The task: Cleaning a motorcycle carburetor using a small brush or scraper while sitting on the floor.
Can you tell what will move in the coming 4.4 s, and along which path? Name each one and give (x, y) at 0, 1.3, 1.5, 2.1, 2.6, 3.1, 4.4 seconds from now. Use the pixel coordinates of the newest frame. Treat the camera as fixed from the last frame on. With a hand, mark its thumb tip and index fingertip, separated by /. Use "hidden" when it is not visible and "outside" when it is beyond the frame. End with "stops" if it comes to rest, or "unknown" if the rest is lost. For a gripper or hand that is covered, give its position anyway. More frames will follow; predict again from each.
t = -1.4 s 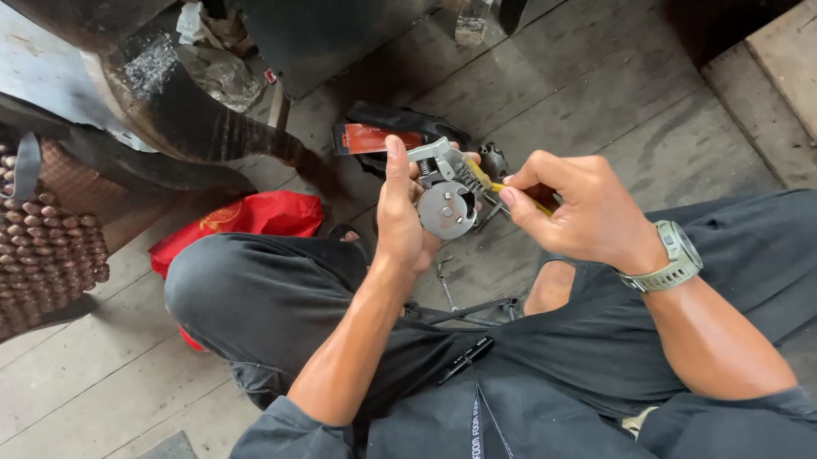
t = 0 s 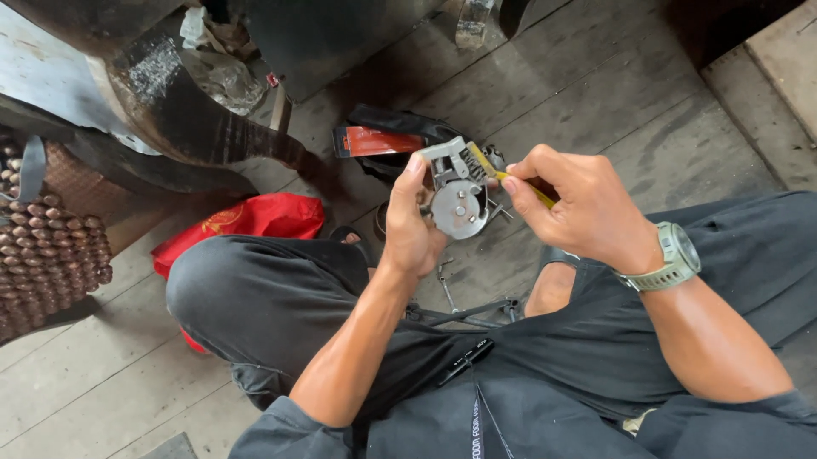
silver metal mechanical part with round plate: (454, 191) (442, 180) (441, 173) (436, 175) (433, 174) (430, 174) (418, 170)
yellow toothbrush: (521, 186) (533, 160) (533, 182) (528, 192) (527, 188) (526, 183) (517, 162)
left hand: (413, 163)/(464, 151) (400, 151)/(441, 128) (404, 162)/(441, 127) (394, 155)/(437, 124) (389, 150)/(440, 127) (387, 151)/(440, 134) (361, 167)/(412, 158)
right hand: (514, 177)/(521, 185) (523, 168)/(525, 155) (523, 192)/(527, 187) (511, 180)/(514, 192) (510, 179)/(519, 197) (511, 174)/(515, 191) (497, 156)/(498, 151)

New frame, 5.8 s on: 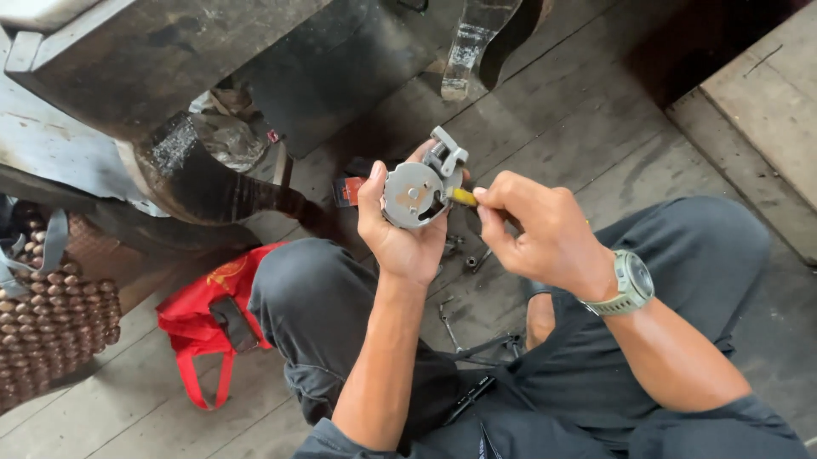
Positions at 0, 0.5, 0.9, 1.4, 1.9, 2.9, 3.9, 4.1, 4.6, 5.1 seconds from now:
yellow toothbrush: (508, 214) (524, 198) (515, 212) (520, 197) (514, 204) (521, 197) (507, 219) (522, 199) (508, 211) (510, 207)
right hand: (481, 198)/(485, 210) (489, 185)/(490, 195) (479, 198)/(485, 207) (490, 184)/(495, 196) (480, 195)/(485, 211) (487, 185)/(492, 197) (472, 207)/(481, 223) (489, 185)/(492, 197) (474, 200)/(482, 211) (475, 197)/(484, 209)

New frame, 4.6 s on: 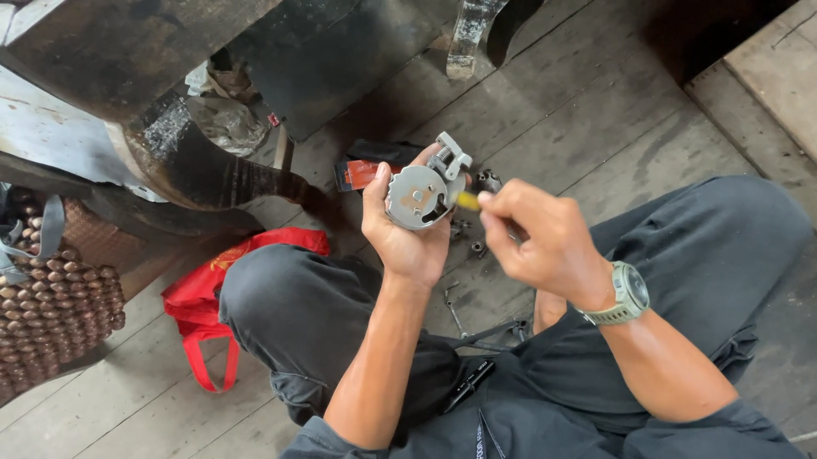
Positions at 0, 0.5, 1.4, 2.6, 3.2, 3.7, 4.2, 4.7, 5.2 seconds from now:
silver metal mechanical part with round plate: (425, 185) (426, 185) (431, 185) (432, 184) (435, 175) (440, 195) (449, 204) (461, 211) (460, 214)
yellow toothbrush: (516, 218) (519, 214) (523, 211) (516, 225) (526, 201) (530, 187) (542, 189) (524, 212) (550, 195)
left hand: (377, 165)/(428, 140) (380, 163)/(431, 139) (380, 167)/(433, 142) (385, 164)/(435, 138) (382, 165)/(437, 140) (389, 178)/(441, 169) (392, 189)/(449, 167) (407, 199)/(453, 177) (411, 203)/(439, 186)
right hand: (480, 205)/(489, 217) (481, 202)/(490, 214) (488, 195)/(495, 208) (488, 206)/(493, 214) (497, 187)/(498, 199) (497, 192)/(492, 196) (511, 194)/(512, 203) (497, 221)/(494, 233) (513, 201)/(515, 207)

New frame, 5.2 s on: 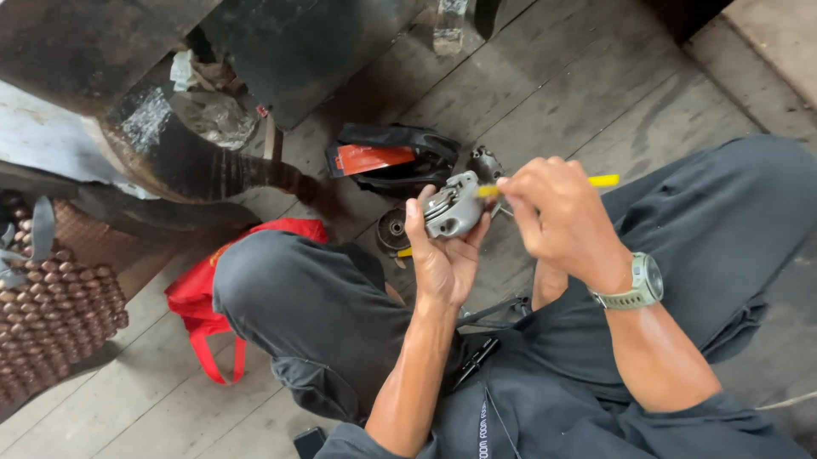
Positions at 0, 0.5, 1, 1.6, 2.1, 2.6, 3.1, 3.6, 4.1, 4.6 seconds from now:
yellow toothbrush: (543, 186) (511, 217) (531, 208) (514, 226) (532, 212) (525, 221) (517, 227) (535, 210) (530, 213) (509, 229)
left hand: (403, 201)/(431, 180) (415, 205)/(445, 174) (396, 203)/(445, 177) (411, 199)/(449, 175) stops
right hand: (506, 194)/(507, 200) (481, 224)/(478, 234) (494, 204)/(494, 205) (477, 226)/(478, 228) (497, 209)/(496, 215) (490, 218)/(491, 226) (478, 225)/(482, 232) (495, 208)/(496, 210) (492, 211)/(489, 213) (471, 232)/(471, 230)

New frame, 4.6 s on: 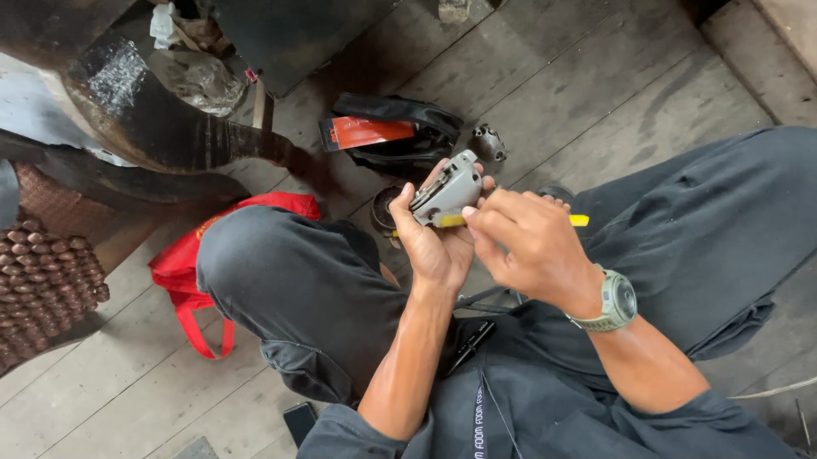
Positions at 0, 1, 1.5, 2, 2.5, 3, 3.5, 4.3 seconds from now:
yellow toothbrush: (508, 221) (533, 201) (508, 222) (517, 214) (532, 202) (511, 218) (513, 219) (519, 210)
right hand: (468, 223)/(468, 221) (490, 196)/(491, 199) (467, 223)/(470, 227) (475, 216)/(478, 214) (491, 198)/(494, 203) (473, 215)/(476, 222) (472, 217)/(475, 224) (478, 211)/(482, 214)

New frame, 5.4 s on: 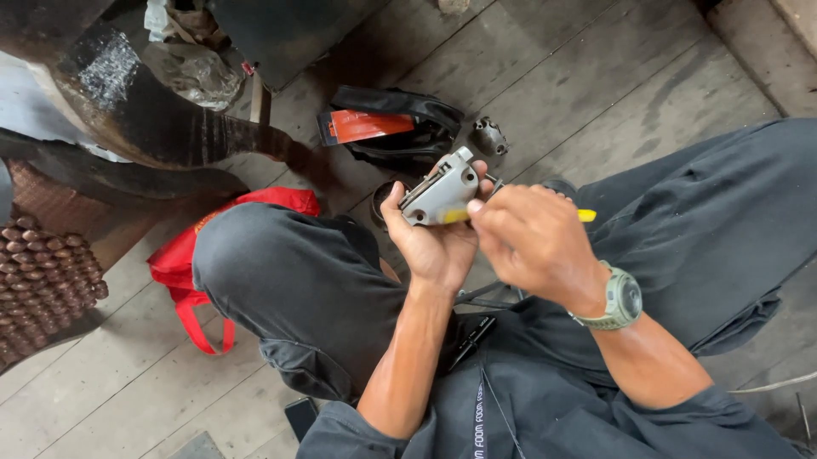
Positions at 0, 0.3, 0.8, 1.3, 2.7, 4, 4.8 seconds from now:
yellow toothbrush: (513, 215) (511, 217) (518, 210) (535, 194) (524, 186) stops
left hand: (391, 178)/(444, 156) (391, 179)/(442, 159) (384, 179)/(439, 160) (382, 180)/(440, 167) (377, 183)/(441, 158) stops
right hand: (475, 213)/(476, 220) (473, 217)/(476, 222) (477, 210)/(480, 212) (495, 194)/(499, 197) (495, 195)/(495, 199) (494, 197)/(495, 199) (496, 190)/(497, 191)

